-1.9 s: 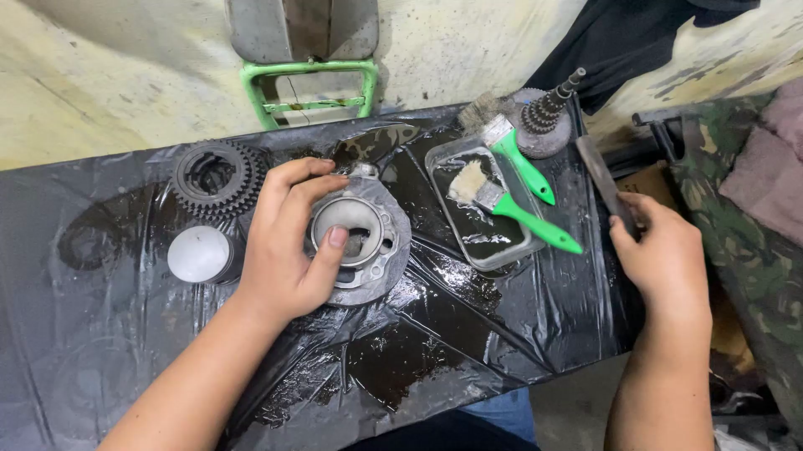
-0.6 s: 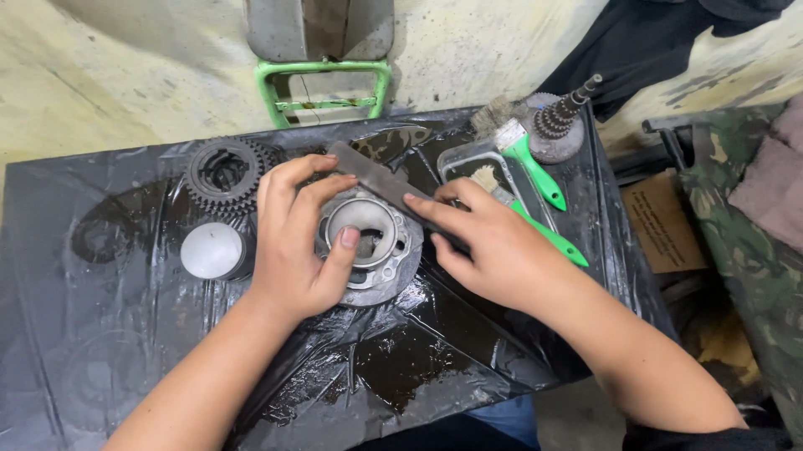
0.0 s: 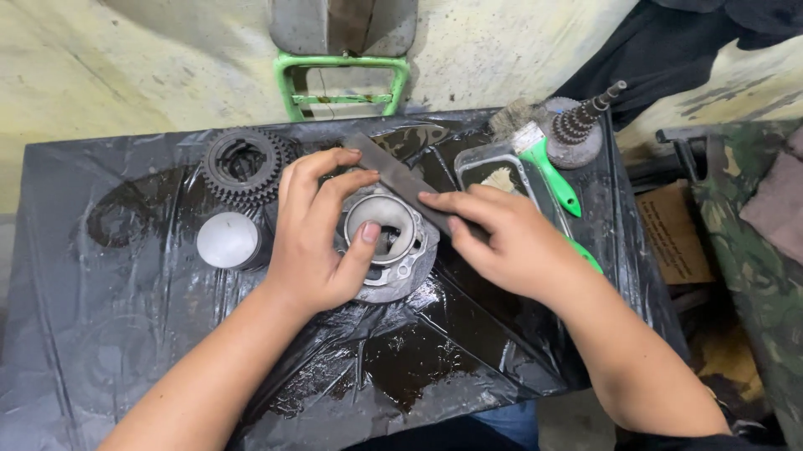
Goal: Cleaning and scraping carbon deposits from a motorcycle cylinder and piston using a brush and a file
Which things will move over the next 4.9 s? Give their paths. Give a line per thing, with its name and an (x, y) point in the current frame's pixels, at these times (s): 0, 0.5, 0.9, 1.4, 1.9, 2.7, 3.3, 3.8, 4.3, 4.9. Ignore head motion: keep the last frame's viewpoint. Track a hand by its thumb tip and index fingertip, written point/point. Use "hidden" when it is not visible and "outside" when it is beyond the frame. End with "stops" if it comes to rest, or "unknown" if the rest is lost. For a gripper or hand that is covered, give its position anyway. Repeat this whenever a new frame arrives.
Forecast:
flat metal file: (423, 198) (424, 198) (424, 199) (423, 199) (433, 209) (459, 228) (451, 224) (454, 225) (460, 225) (436, 213)
right hand: (451, 224)/(421, 198) (456, 222)/(429, 197) (453, 224)/(431, 201) (455, 223)/(430, 201) (461, 223)/(432, 202) (489, 236)/(450, 219) (479, 233)/(444, 213) (480, 232)/(444, 215) (485, 236)/(450, 217) (462, 225)/(431, 200)

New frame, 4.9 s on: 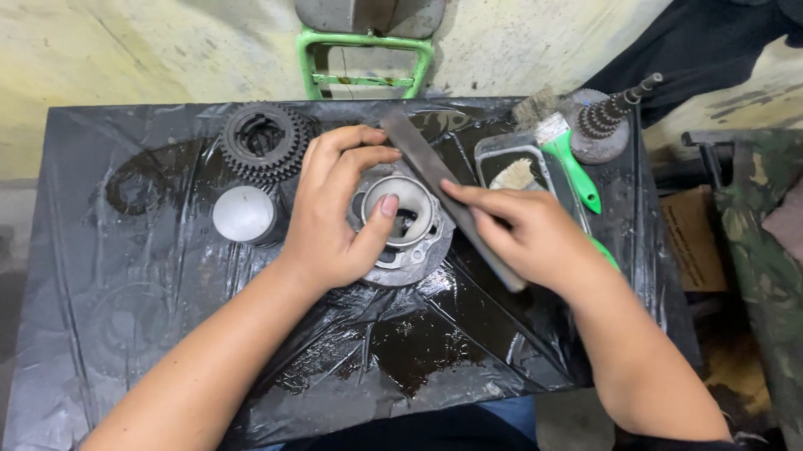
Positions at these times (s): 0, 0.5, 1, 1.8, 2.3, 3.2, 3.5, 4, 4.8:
flat metal file: (452, 200) (464, 210) (474, 217) (465, 190) (476, 161) (472, 202) (437, 179) (450, 189) (456, 196)
right hand: (477, 214)/(447, 187) (491, 221)/(454, 199) (499, 230)/(460, 209) (504, 198)/(467, 178) (502, 207)/(494, 144) (508, 222)/(476, 196) (472, 208)/(441, 173) (480, 219)/(453, 184) (480, 219)/(447, 186)

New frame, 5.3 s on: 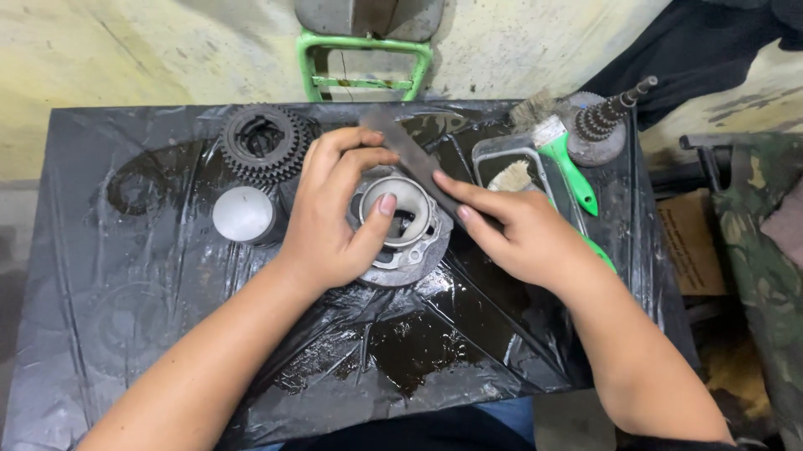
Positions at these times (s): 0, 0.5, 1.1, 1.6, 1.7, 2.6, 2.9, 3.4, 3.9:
flat metal file: (433, 182) (429, 172) (439, 183) (437, 181) (451, 196) (467, 206) (456, 199) (439, 185) (436, 181)
right hand: (466, 217)/(439, 179) (457, 212)/(436, 175) (467, 221)/(442, 185) (463, 223)/(439, 180) (471, 228)/(445, 191) (491, 240)/(464, 203) (478, 229)/(448, 193) (466, 223)/(440, 184) (463, 223)/(439, 181)

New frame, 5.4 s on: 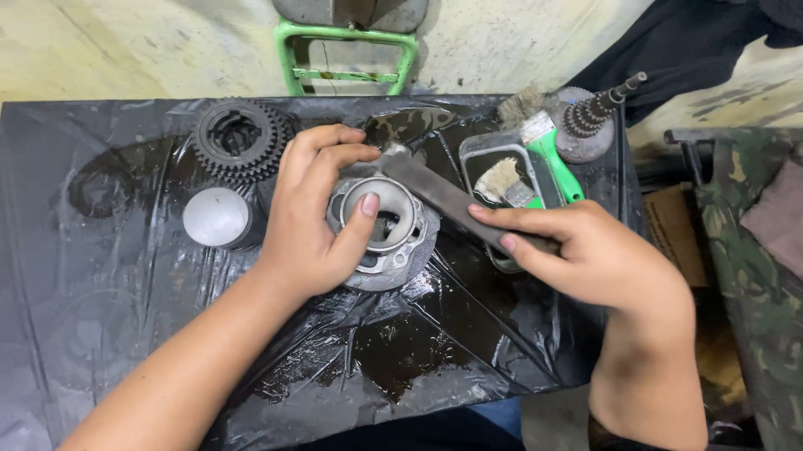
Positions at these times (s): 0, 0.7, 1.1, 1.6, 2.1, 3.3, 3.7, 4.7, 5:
flat metal file: (474, 213) (480, 172) (483, 177) (467, 178) (449, 222) (460, 218) (430, 198) (602, 74) (518, 145)
grey motorcycle cylinder block: (383, 224) (382, 226) (383, 225) (385, 226) (380, 223) (374, 222) (376, 222) (356, 214) (338, 212)
left hand: (371, 196)/(373, 157) (370, 199)/(371, 160) (371, 198)/(373, 157) (434, 231)/(413, 155) (420, 237)/(430, 160) (424, 233)/(404, 146) (421, 228)/(405, 143) (348, 261)/(359, 151) (324, 251)/(329, 154)
right hand: (512, 245)/(474, 215) (518, 186)/(479, 150) (533, 177)/(478, 158) (496, 203)/(470, 164) (466, 260)/(440, 202) (498, 271)/(462, 218) (450, 249)/(430, 187) (591, 148)/(600, 121) (566, 157)/(558, 151)

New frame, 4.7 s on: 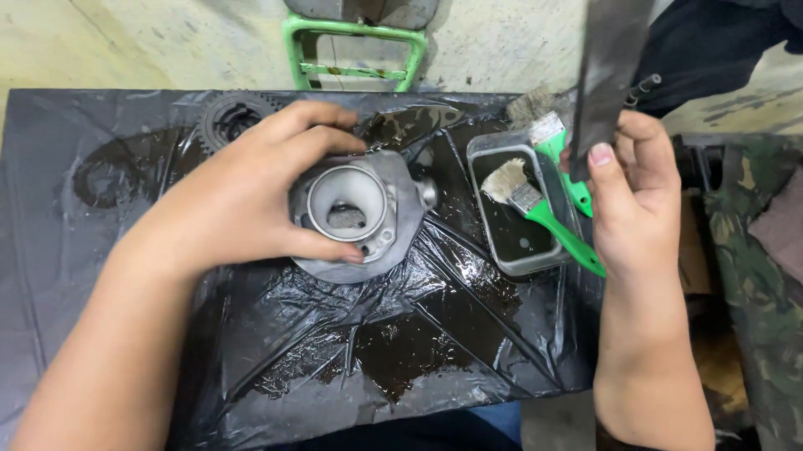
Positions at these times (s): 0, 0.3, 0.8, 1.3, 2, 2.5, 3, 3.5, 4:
flat metal file: (611, 75) (524, 146) (478, 237) (459, 258) (422, 255) (418, 270) (431, 243) (422, 265) (422, 260)
grey motorcycle cylinder block: (358, 214) (339, 212) (348, 213) (363, 223) (370, 237) stops
left hand: (349, 262)/(362, 150) (325, 251)/(332, 153) (366, 184)/(364, 149) (378, 173)/(398, 167) (378, 195)/(399, 182) (376, 197)/(398, 183) (380, 195)/(399, 182) (382, 196)/(398, 185) (374, 195)/(394, 194)
right hand: (598, 151)/(608, 123) (572, 159)/(564, 152) (518, 179)/(540, 209) (499, 201)/(510, 212) (445, 181)/(439, 163) (434, 198)/(407, 154) (447, 170)/(423, 114) (426, 187)/(392, 131) (434, 178)/(400, 126)

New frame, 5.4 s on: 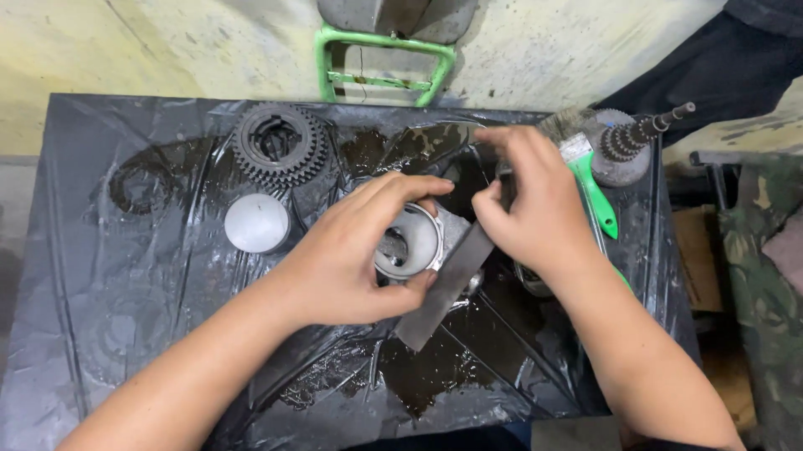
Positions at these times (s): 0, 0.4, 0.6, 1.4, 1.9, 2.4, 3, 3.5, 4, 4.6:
flat metal file: (462, 266) (463, 263) (441, 296) (460, 269) (458, 302) (463, 302) (466, 289) (461, 311) (470, 281) (459, 316)
grey motorcycle cylinder block: (412, 251) (416, 250) (417, 251) (417, 251) (420, 259) stops
left hand: (424, 277)/(449, 189) (437, 266)/(439, 210) (439, 264)/(438, 209) (433, 268)/(434, 214) (433, 288)/(447, 236) (444, 285)/(456, 246) (445, 282)/(456, 246) (441, 274)/(461, 241) stops
right hand: (503, 191)/(479, 140) (493, 196)/(469, 150) (475, 213)/(445, 158) (488, 190)/(462, 135) (473, 213)/(444, 138) (476, 210)/(456, 126) (487, 202)/(460, 130) (466, 227)/(438, 143) (488, 196)/(462, 121) (465, 232)/(428, 158)

